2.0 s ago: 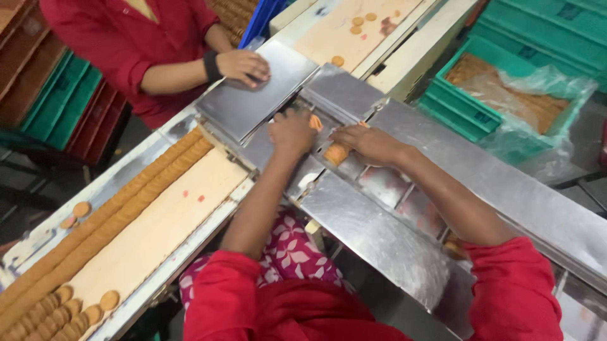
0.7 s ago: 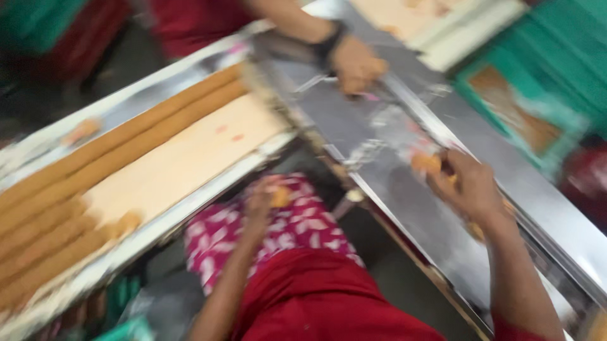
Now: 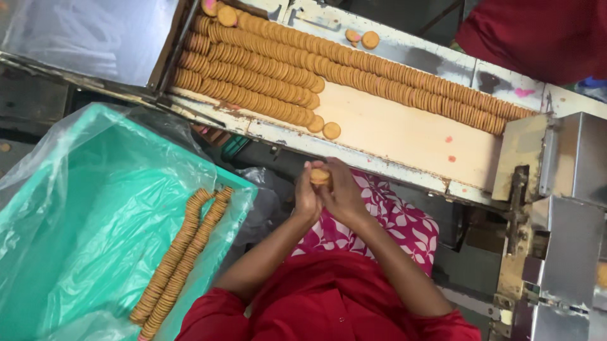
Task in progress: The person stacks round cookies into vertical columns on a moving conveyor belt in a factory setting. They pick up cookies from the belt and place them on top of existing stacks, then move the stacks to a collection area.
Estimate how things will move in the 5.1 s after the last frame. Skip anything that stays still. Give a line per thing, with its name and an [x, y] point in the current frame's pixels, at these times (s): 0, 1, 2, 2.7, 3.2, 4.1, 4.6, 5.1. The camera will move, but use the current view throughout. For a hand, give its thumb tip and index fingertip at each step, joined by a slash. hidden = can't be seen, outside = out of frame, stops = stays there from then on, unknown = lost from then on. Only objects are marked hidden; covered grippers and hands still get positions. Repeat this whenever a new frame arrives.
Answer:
few round cookies: [320, 176] [330, 133] hidden hidden hidden hidden hidden hidden
stack of round cookies: hidden [277, 114] [318, 137] [402, 145] outside hidden hidden hidden
stack of round cookies: hidden hidden [355, 144] outside outside hidden hidden hidden
left hand: [305, 166]/[319, 165] [316, 127]/[330, 106] [341, 155]/[342, 126] [404, 161]/[408, 133] outside [370, 227]/[382, 209] [230, 147]/[223, 130] [249, 92]/[255, 86]
right hand: [321, 186]/[325, 161] [327, 141]/[336, 123] [345, 158]/[351, 132] [588, 230]/outside outside [406, 210]/[400, 183] [291, 133]/[294, 107] [273, 119]/[275, 95]

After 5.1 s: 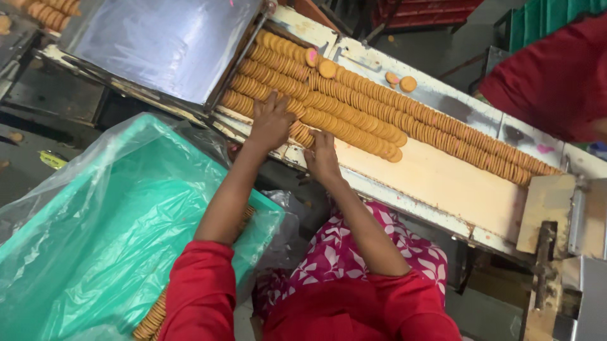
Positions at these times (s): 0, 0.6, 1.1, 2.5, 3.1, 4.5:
stack of round cookies: [270, 116] [262, 120] [319, 153] [573, 267] outside hidden
stack of round cookies: [303, 134] [304, 136] [353, 162] outside outside hidden
left hand: [287, 125]/[294, 119] [261, 126]/[268, 115] [317, 160]/[330, 142] [555, 281]/[581, 254] outside [336, 145]/[354, 134]
right hand: [306, 152]/[312, 131] [300, 160]/[316, 134] [362, 177]/[363, 154] outside outside [396, 183]/[405, 160]

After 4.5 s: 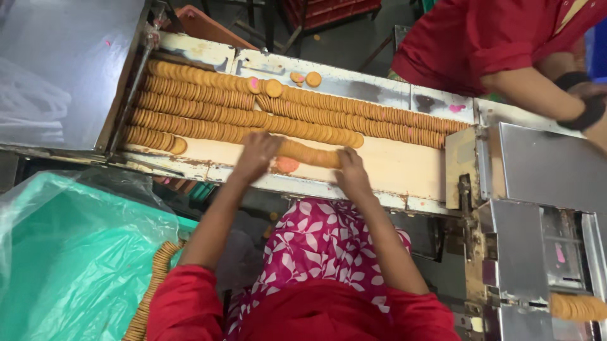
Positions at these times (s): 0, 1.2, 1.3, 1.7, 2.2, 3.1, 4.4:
stack of round cookies: [275, 146] [316, 170] [319, 169] [337, 176] [578, 286] hidden hidden
stack of round cookies: [324, 158] [364, 174] [396, 174] outside outside hidden hidden
left hand: [270, 150]/[284, 136] [330, 186]/[330, 163] [331, 185]/[330, 164] [349, 190]/[342, 166] [587, 306]/[582, 275] [434, 308]/[458, 290] [332, 168]/[333, 142]
right hand: [337, 172]/[339, 149] [351, 185]/[361, 160] [383, 184]/[394, 158] outside outside [486, 255]/[484, 245] [342, 166]/[347, 142]

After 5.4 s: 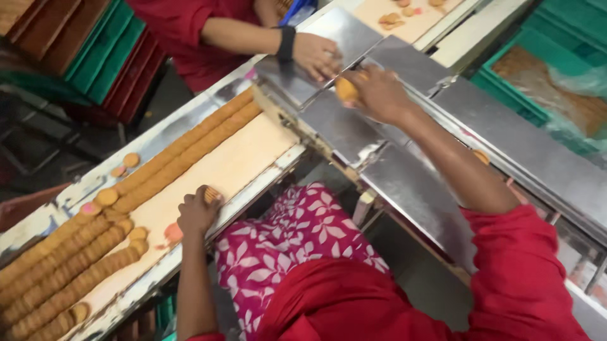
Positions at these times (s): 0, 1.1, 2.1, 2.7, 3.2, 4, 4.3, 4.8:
stack of round cookies: [209, 196] [413, 121] hidden hidden hidden hidden hidden hidden
stack of round cookies: [349, 88] [444, 150] hidden hidden hidden hidden hidden hidden
stack of round cookies: hidden hidden [76, 291] [76, 287] [114, 267] [148, 258] [156, 255] [162, 249]
stack of round cookies: hidden hidden [128, 256] [125, 256] [152, 236] [178, 227] [183, 228] [205, 222]
left hand: [223, 197]/[207, 187] [395, 133]/[400, 98] [196, 238]/[186, 229] [93, 276]/[94, 271] [138, 254]/[130, 238] [188, 240]/[163, 232] [189, 240]/[169, 231] [190, 244]/[169, 234]
right hand: [345, 108]/[341, 72] [468, 147]/[454, 122] [193, 243]/[182, 239] [159, 246]/[143, 229] [182, 229]/[164, 217] [192, 241]/[176, 223] [186, 243]/[179, 223] [208, 232]/[199, 215]

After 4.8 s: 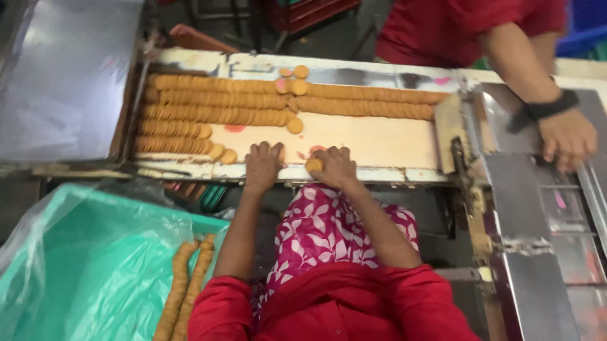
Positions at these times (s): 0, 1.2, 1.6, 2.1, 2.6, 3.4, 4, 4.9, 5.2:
stack of round cookies: [271, 154] outside outside hidden hidden hidden hidden hidden hidden
stack of round cookies: [320, 165] [604, 277] [604, 277] hidden hidden hidden hidden hidden hidden
stack of round cookies: hidden hidden hidden hidden [256, 115] [258, 105] [259, 112] [318, 141] [320, 145]
stack of round cookies: hidden hidden hidden hidden [302, 118] [296, 110] [302, 117] [348, 135] [353, 140]
left hand: [285, 167]/[280, 147] [606, 254]/outside [571, 295]/[598, 259] [403, 255]/[413, 233] [296, 161]/[294, 146] [261, 118]/[264, 98] [258, 121]/[266, 104] [334, 155]/[332, 133] [337, 162]/[338, 136]
right hand: [312, 174]/[313, 154] outside outside [430, 165]/[429, 142] [319, 135]/[329, 115] [304, 132]/[313, 105] [313, 135]/[317, 113] [340, 150]/[345, 131] [341, 153]/[343, 137]

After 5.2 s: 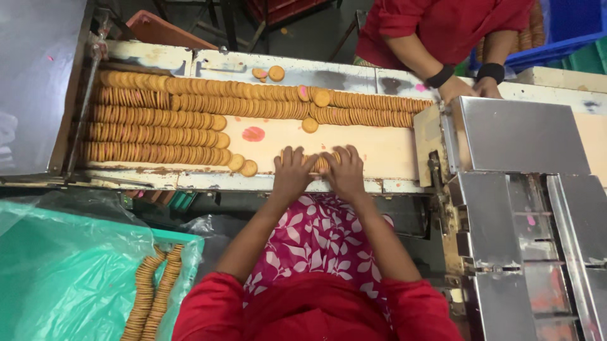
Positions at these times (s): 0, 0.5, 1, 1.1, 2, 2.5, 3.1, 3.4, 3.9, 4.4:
stack of round cookies: [298, 163] [303, 163] [310, 164] [314, 164] [549, 247] [568, 292] hidden hidden hidden hidden
stack of round cookies: [332, 163] [333, 168] [477, 222] [594, 273] outside outside hidden hidden hidden hidden
round cookie: hidden hidden hidden hidden outside outside [332, 188] [282, 159] hidden hidden
stack of round cookies: hidden hidden hidden hidden hidden hidden [206, 149] [206, 149] [235, 158] [243, 153]
stack of round cookies: hidden hidden hidden hidden hidden hidden [245, 153] [245, 153] [268, 156] [286, 151]
left hand: [317, 179]/[317, 153] [319, 176]/[319, 154] [321, 172]/[320, 152] [322, 173]/[319, 152] [548, 251]/[549, 231] [516, 277]/[529, 254] [315, 233]/[321, 223] [208, 179]/[209, 165] [221, 162]/[223, 152] [267, 166]/[260, 145]
right hand: [321, 169]/[323, 152] [326, 171]/[330, 154] [424, 196]/[436, 170] [490, 217]/[509, 193] outside outside [332, 185]/[333, 178] [280, 170]/[291, 156] [270, 172]/[274, 144] [269, 169]/[270, 144]

